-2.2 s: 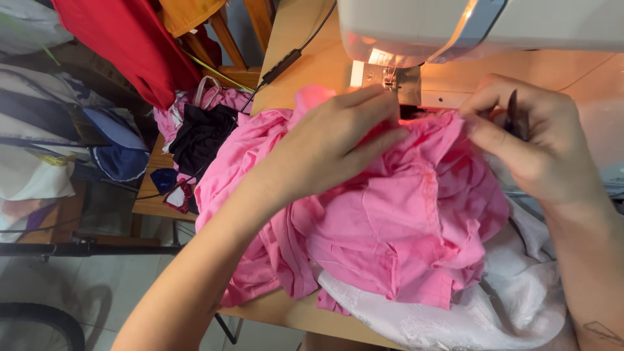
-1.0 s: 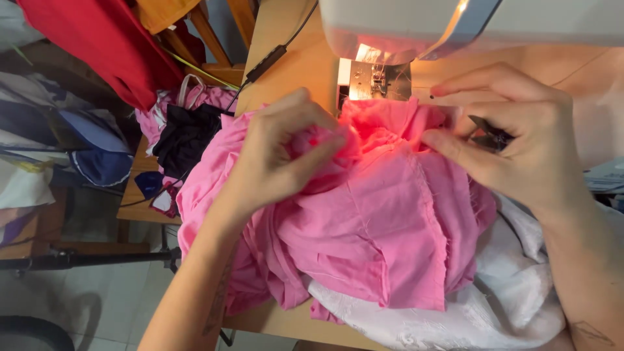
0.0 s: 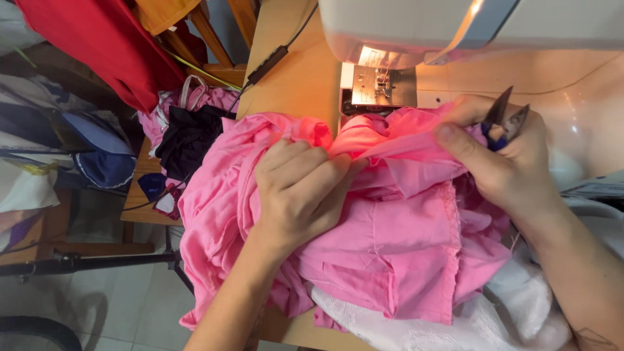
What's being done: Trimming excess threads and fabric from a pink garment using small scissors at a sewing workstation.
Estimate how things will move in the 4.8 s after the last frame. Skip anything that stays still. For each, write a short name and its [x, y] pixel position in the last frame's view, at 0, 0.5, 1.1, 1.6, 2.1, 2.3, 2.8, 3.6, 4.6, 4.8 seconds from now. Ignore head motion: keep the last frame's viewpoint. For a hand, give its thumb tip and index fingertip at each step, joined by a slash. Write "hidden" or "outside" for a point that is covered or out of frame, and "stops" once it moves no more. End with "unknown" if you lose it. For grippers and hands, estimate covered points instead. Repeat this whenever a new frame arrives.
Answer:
pink garment: [351, 214] [350, 210] [340, 216] [341, 219] [339, 217] [337, 217] [340, 216] [342, 218] [338, 226] [335, 225]
small dark thread scissors: [503, 123] [506, 125] [492, 125] [431, 160] [427, 157] [426, 159] [424, 159] [442, 142] [461, 133] [459, 126]
left hand: [362, 157]/[341, 173] [329, 140]/[326, 171] [361, 150]/[344, 166] [379, 163]/[380, 151] [383, 162]/[384, 147] [383, 161]/[384, 147] [384, 163]/[384, 155] [365, 129]/[368, 128] [385, 153]/[386, 155] [380, 147]/[368, 163]
right hand: [438, 126]/[443, 142] [443, 122]/[451, 119] [430, 130]/[444, 117] [403, 159]/[392, 147] [397, 154]/[400, 155] [396, 158]/[397, 154] [392, 156]/[393, 150] [406, 133]/[436, 159] [413, 139]/[408, 150] [416, 136]/[408, 138]

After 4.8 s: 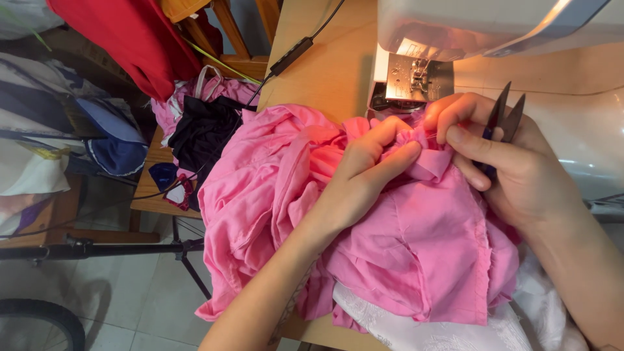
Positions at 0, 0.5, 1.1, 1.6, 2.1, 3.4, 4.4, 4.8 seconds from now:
small dark thread scissors: [501, 125] [444, 185] [496, 136] [435, 148] [487, 161] [545, 114] [514, 135] [523, 119]
left hand: [417, 144]/[402, 160] [404, 139]/[403, 143] [401, 140]/[398, 141] [359, 147]/[350, 151] [397, 152]/[409, 144] [297, 140]/[329, 107] [371, 115]/[356, 147] [376, 119]/[327, 158]
right hand: [453, 134]/[444, 136] [469, 160]/[435, 149] [462, 129]/[449, 136] [465, 151]/[443, 119] [435, 140]/[421, 105] [484, 109]/[488, 97] [451, 145]/[456, 142] [459, 121]/[468, 125]

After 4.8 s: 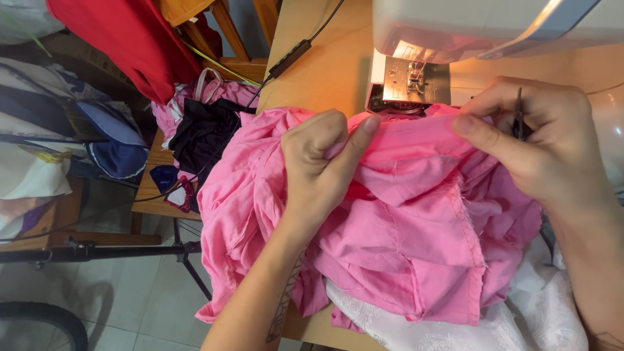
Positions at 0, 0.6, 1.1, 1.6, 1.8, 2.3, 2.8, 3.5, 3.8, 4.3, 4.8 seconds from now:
small dark thread scissors: [519, 119] [514, 121] [452, 142] [453, 142] [454, 144] [452, 142] [465, 154] [482, 138] [503, 134] [461, 224] [404, 194]
left hand: [372, 121]/[323, 159] [396, 151]/[338, 137] [394, 135]/[412, 122] [408, 149]/[402, 124] [405, 147]/[401, 124] [405, 148]/[403, 126] [376, 160]/[387, 131] [403, 151]/[392, 125] [403, 151]/[376, 127] [283, 101]/[282, 96] [373, 181]/[378, 120]
right hand: [455, 122]/[464, 125] [447, 110]/[458, 84] [428, 136]/[435, 147] [432, 135]/[443, 147] [432, 136]/[444, 145] [431, 133]/[441, 144] [420, 150]/[456, 177] [427, 135]/[428, 125] [450, 116]/[455, 120] [466, 240]/[469, 225] [432, 233]/[407, 179]

